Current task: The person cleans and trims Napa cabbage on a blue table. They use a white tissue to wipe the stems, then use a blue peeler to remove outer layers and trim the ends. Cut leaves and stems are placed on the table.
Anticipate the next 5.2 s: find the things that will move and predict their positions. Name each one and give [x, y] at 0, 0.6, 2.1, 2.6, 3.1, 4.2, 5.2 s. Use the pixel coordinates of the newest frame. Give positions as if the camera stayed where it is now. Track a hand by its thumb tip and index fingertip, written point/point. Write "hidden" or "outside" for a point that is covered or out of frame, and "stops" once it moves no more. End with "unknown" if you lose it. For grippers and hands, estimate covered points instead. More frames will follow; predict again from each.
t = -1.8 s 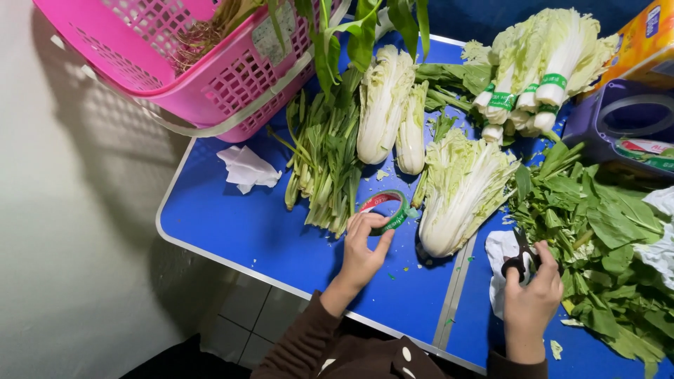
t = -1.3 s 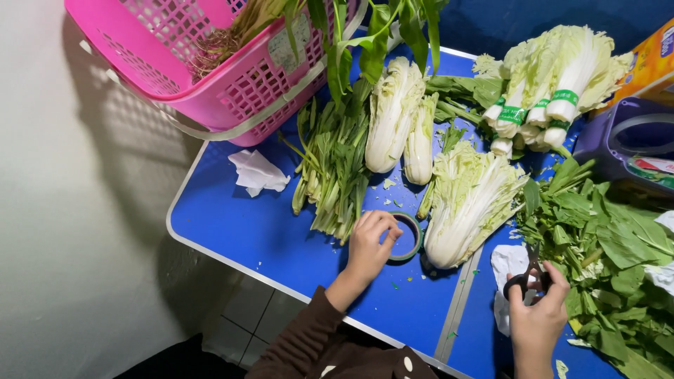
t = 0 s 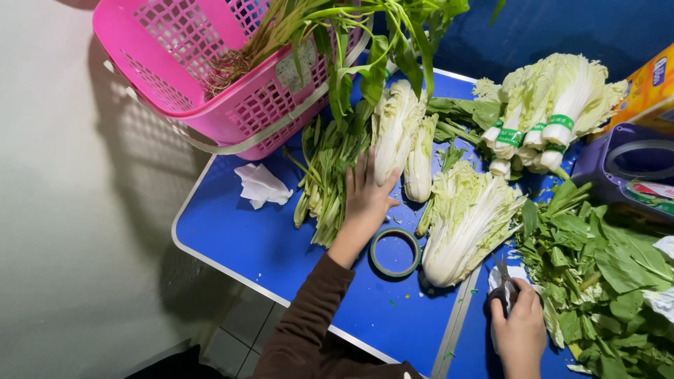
medium napa cabbage head: [396, 132] [396, 133] [398, 155] stops
left hand: [398, 203]/[399, 170] [405, 205]/[395, 184] [451, 254]/[446, 223] [427, 240]/[423, 210] [423, 232]/[423, 210] [421, 223]/[411, 214] [415, 230]/[408, 225]

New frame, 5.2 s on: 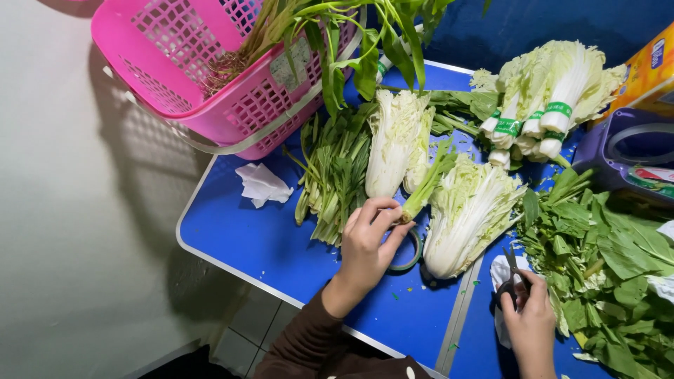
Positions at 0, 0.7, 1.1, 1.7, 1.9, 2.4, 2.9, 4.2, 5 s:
black-handled scissors: [515, 279] [517, 302] [531, 301] [444, 331] stops
leafy green stalk: [430, 183] [479, 231] [480, 226] [474, 226] [474, 226] [475, 223] [473, 224] [495, 193] [505, 191]
white tissue: [507, 284] [507, 284] [507, 284] [507, 284] [507, 284] [461, 271] [468, 241] [492, 249] [452, 215]
left hand: [410, 221]/[402, 216] [437, 240]/[434, 222] [432, 239]/[426, 234] [427, 242]/[425, 234] [428, 245]/[426, 237] [432, 251]/[397, 204] [428, 250]/[418, 214] [459, 227]/[453, 224] [458, 238]/[456, 227]
right hand: [508, 297]/[523, 273] [511, 319]/[530, 296] [514, 312]/[539, 299] [453, 355]/[445, 318] [481, 319]/[486, 292] [484, 295]/[493, 270] [487, 271]/[489, 256] [515, 263]/[527, 263] [474, 236]/[458, 223]

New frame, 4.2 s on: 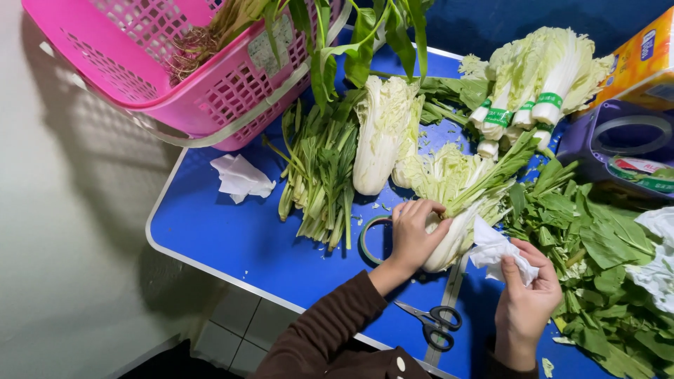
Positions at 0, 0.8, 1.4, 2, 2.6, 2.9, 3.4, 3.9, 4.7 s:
white tissue: [499, 253] [454, 219] [518, 203] [511, 224] [478, 199] [512, 195] [511, 198] [509, 204] [525, 218]
left hand: [449, 218]/[442, 215] [447, 229]/[445, 218] [450, 220]/[447, 217] [452, 220]/[450, 213] [453, 223]/[450, 218] [455, 226]/[454, 221] [456, 230]/[456, 224] [457, 231]/[454, 226] [450, 228]/[450, 214]
right hand: [506, 254]/[517, 255] [464, 228]/[450, 215] [522, 215]/[518, 196] [517, 228]/[515, 205] [477, 202]/[479, 203] [506, 200]/[512, 198] [511, 199]/[514, 197] [509, 210]/[512, 211] [517, 224]/[531, 201]

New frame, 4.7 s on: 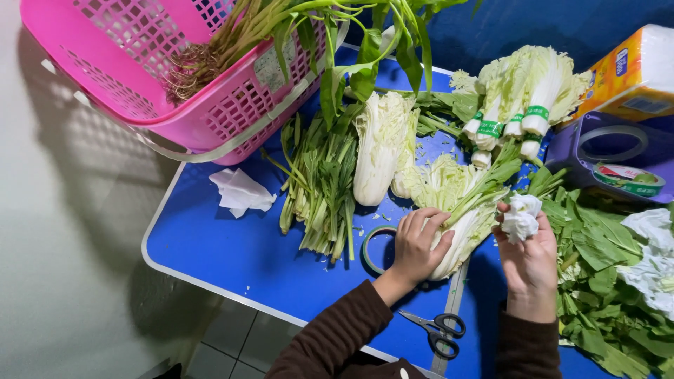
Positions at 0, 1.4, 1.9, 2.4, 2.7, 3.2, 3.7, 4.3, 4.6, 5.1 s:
white tissue: [520, 217] [478, 234] [466, 233] [465, 224] [471, 232] [467, 250] [491, 235] [497, 222] [468, 206] [484, 190]
left hand: [450, 229]/[449, 215] [454, 227]/[456, 223] [451, 227]/[448, 220] [445, 223]/[456, 207] [459, 235]/[456, 220] [462, 231]/[460, 209] [447, 212]/[444, 199] [451, 219]/[444, 203] [453, 222]/[447, 212] [454, 224]/[446, 209]
right hand: [513, 224]/[525, 200] [491, 241]/[493, 229] [497, 253]/[476, 239] [474, 247]/[475, 235] [464, 242]/[489, 215] [470, 237]/[468, 232] [500, 231]/[508, 230] [507, 222]/[508, 203] [478, 214]/[466, 202] [497, 194]/[487, 185]

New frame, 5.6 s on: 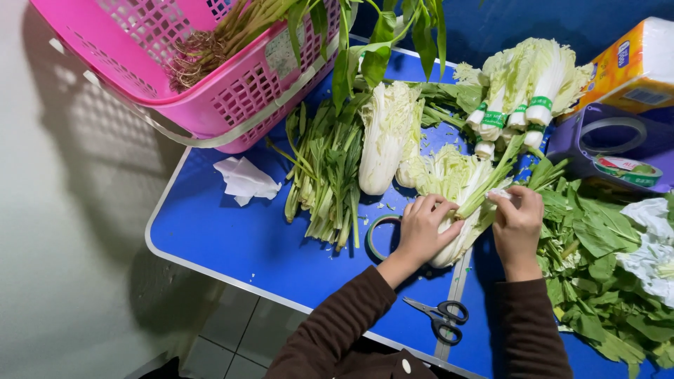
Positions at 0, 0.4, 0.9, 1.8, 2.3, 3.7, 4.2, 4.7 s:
leafy green stalk: [492, 180] [491, 183] [492, 180] [487, 186] [487, 189] [439, 152] [428, 175] [425, 177]
white tissue: [497, 196] [475, 209] [468, 207] [481, 214] [472, 222] [488, 229] [467, 218] [471, 216]
left hand: [463, 222]/[455, 210] [460, 223]/[452, 212] [457, 222]/[450, 212] [460, 231]/[452, 212] [460, 233]/[453, 214] [447, 184]/[454, 171] [438, 203]/[435, 189] [436, 204]/[433, 191]
right hand: [506, 198]/[492, 200] [488, 207]/[470, 209] [478, 204]/[463, 207] [489, 216]/[475, 213] [479, 223]/[465, 223] [490, 229]/[487, 225] [477, 217]/[465, 218] [479, 219]/[469, 218]

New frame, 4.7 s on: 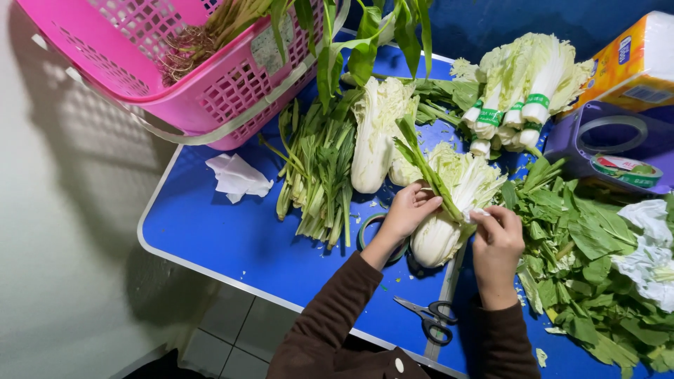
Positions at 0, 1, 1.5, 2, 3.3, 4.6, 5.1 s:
leafy green stalk: [430, 174] [426, 166] [419, 165] [421, 165] [428, 170] [409, 185] [407, 186]
white tissue: [476, 214] [492, 258] stops
blue knife: hidden hidden hidden hidden outside [462, 220] [462, 220]
purple plastic bin: [612, 148] [637, 149] [636, 160] [626, 153] [621, 138] stops
whitish tape roll: [612, 135] [612, 135] [612, 135] [629, 135] [600, 146] stops
green tape roll with red-and-white core: [626, 171] [626, 171] [626, 171] [638, 166] [623, 155] stops
left hand: [441, 201]/[438, 188] [437, 191]/[430, 192] [429, 191]/[427, 183] [432, 191]/[430, 182] [445, 192]/[424, 190] [444, 193]/[420, 189] [440, 189]/[417, 191]
right hand: [485, 217]/[474, 216] [602, 170]/[595, 172] [576, 210]/[572, 189] [578, 169]/[579, 152] outside [458, 249]/[468, 223] [456, 250]/[467, 227]

